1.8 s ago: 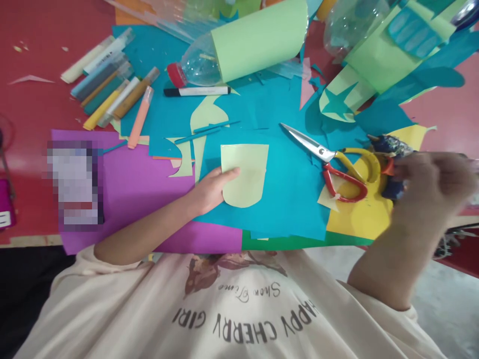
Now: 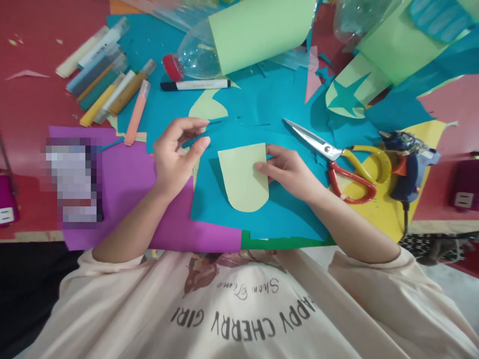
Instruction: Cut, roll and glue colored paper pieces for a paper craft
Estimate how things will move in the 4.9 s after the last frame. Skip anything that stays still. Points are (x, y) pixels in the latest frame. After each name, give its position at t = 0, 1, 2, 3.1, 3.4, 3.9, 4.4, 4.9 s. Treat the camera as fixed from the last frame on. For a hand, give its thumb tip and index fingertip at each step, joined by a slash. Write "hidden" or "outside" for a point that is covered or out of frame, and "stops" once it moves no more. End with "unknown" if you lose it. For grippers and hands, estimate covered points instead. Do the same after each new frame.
light green rounded paper piece: (245, 177) (244, 177) (241, 179) (243, 189) (240, 194) (243, 196) (241, 189) (241, 192)
thin teal paper strip: (206, 124) (243, 141) (244, 145) (246, 161) (243, 167) (244, 168) (242, 162) (240, 166)
left hand: (210, 139)/(205, 125) (241, 144)/(236, 144) (243, 150)/(240, 145) (241, 172)/(240, 157) (244, 171)/(242, 168) (244, 171)/(241, 170) (235, 166)/(234, 166) (240, 171)/(243, 168)
right hand: (252, 163)/(242, 159) (250, 163)/(254, 165) (250, 162)/(250, 166) (252, 166)/(254, 164) (249, 171)/(251, 169) (250, 170)/(250, 172) (255, 166)/(255, 164) (254, 167)/(254, 169)

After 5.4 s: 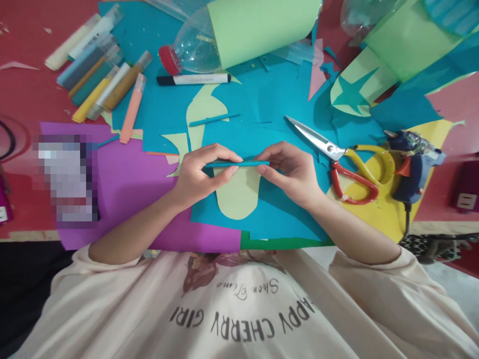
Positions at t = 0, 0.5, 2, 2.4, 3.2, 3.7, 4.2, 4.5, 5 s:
light green rounded paper piece: (237, 190) (240, 186) (249, 194) (249, 196) (249, 193) (248, 195) (242, 190) stops
thin teal paper strip: (238, 164) (245, 160) (252, 168) (253, 169) (253, 168) (250, 169) (246, 163) stops
left hand: (235, 166)/(238, 166) (232, 159)/(232, 160) (242, 178)/(238, 149) (242, 176)/(234, 149) (230, 148)/(224, 145) (247, 175)/(243, 169) (232, 163)/(235, 166) (233, 164)/(236, 167) (231, 161)/(232, 165)
right hand: (257, 167)/(258, 164) (261, 165)/(265, 161) (251, 171)/(252, 172) (251, 171)/(250, 173) (252, 172)/(251, 172) (248, 173)/(247, 173) (254, 169)/(250, 167) (255, 170)/(251, 167) (256, 168)/(248, 163)

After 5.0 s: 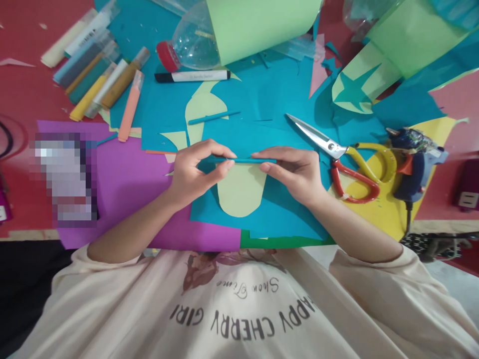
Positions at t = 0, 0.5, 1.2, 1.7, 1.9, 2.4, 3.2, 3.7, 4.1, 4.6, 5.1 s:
light green rounded paper piece: (241, 188) (238, 187) (239, 188) (247, 189) (247, 191) (249, 191) (250, 191) (207, 139) stops
thin teal paper strip: (244, 160) (238, 157) (241, 159) (247, 159) (245, 159) (245, 160) (245, 161) (240, 123) stops
light green rounded paper piece: (204, 110) (204, 110) (204, 110) (204, 110) (204, 110) (204, 110) (192, 111) (99, 53) (251, 130) (261, 110) (269, 133)
thin teal paper strip: (213, 117) (213, 117) (213, 117) (213, 117) (213, 117) (213, 117) (196, 90) (35, 12) (244, 115) (260, 162) (271, 173)
left hand: (230, 159)/(232, 163) (227, 156)/(230, 159) (229, 159)/(233, 163) (225, 149)/(226, 154) (198, 119)/(206, 136) (207, 127)/(198, 116) (187, 104)/(181, 98) (76, 73)/(43, 35) (228, 145)/(226, 137) (248, 183)/(255, 170) (246, 187)/(262, 163)
right hand: (255, 167)/(248, 161) (256, 169)/(247, 156) (292, 125)/(279, 149) (255, 160)/(255, 162) (251, 163)/(247, 156) (268, 145)/(267, 152) (249, 166)/(246, 170) (264, 155)/(262, 172) (251, 176)/(239, 167) (259, 159)/(282, 150) (276, 137)/(279, 132)

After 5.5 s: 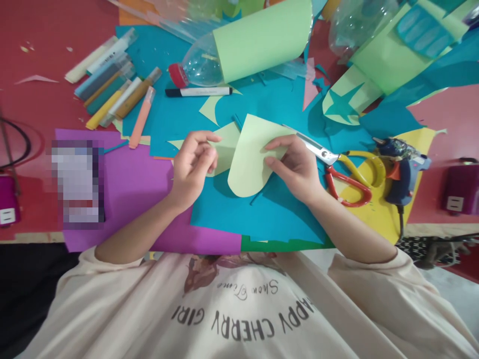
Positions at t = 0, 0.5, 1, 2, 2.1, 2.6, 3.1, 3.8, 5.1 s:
light green rounded paper piece: (256, 153) (246, 179) (240, 177) (242, 176) (242, 179) (243, 184) stops
dark blue hot glue gun: (404, 163) (404, 163) (404, 163) (397, 177) (365, 185) (290, 181) (284, 180) (285, 180) (299, 177)
left hand: (220, 148)/(222, 143) (239, 174)/(244, 166) (242, 167)/(232, 183) (241, 165)/(250, 169) (241, 167)/(250, 165) (243, 169)/(253, 167) (243, 168)/(252, 166) (243, 168)/(252, 166) (243, 167)/(251, 162)
right hand: (264, 159)/(263, 153) (255, 180)/(250, 161) (337, 165)/(357, 151) (377, 192)/(363, 191) (348, 193)/(335, 194) (271, 196)/(272, 200) (267, 196)/(270, 201) (268, 195)/(272, 203) (278, 192)/(282, 201)

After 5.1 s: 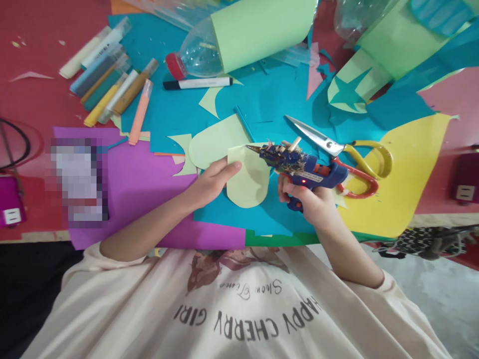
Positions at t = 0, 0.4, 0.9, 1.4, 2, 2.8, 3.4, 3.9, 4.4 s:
light green rounded paper piece: (249, 176) (249, 175) (249, 174) (249, 174) (249, 173) (249, 173) (240, 167) (241, 167) (251, 178)
thin teal paper strip: (274, 168) (274, 168) (274, 168) (274, 168) (274, 168) (274, 168) (268, 171) (302, 159) (250, 138)
dark blue hot glue gun: (305, 169) (311, 168) (318, 167) (324, 166) (331, 167) (433, 154) (417, 147) stops
left hand: (246, 160)/(254, 155) (245, 161)/(254, 154) (245, 161)/(254, 154) (245, 160)/(254, 153) (245, 160)/(254, 154) (243, 160)/(253, 154) (235, 152)/(246, 150) (234, 153)/(246, 149) (245, 165)/(258, 157)
right hand: (282, 185)/(286, 194) (286, 184)/(291, 191) (293, 184)/(296, 189) (298, 184)/(303, 189) (303, 185)/(308, 188) (419, 151)/(431, 171) (277, 180)/(266, 173) (311, 165)/(311, 165) (266, 140)/(263, 146)

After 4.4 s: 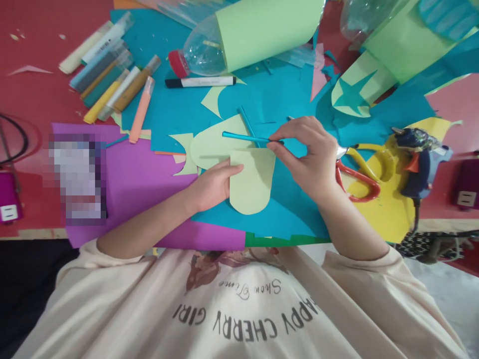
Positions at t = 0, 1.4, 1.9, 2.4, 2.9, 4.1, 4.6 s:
light green rounded paper piece: (251, 179) (250, 182) (252, 178) (252, 181) (249, 190) (243, 198) (245, 195)
thin teal paper strip: (252, 139) (253, 149) (255, 149) (254, 156) (247, 165) (247, 172) (249, 170)
left hand: (246, 165)/(260, 158) (246, 164)/(257, 158) (248, 161)/(262, 148) (250, 169)/(252, 151) (249, 169)/(245, 167) (252, 175)/(245, 176) (252, 177)/(254, 169)
right hand: (268, 141)/(265, 147) (266, 149)/(267, 153) (271, 150)/(265, 150) (266, 158)/(265, 159) (255, 168)/(255, 168) (252, 176)/(254, 177) (256, 173)/(258, 176)

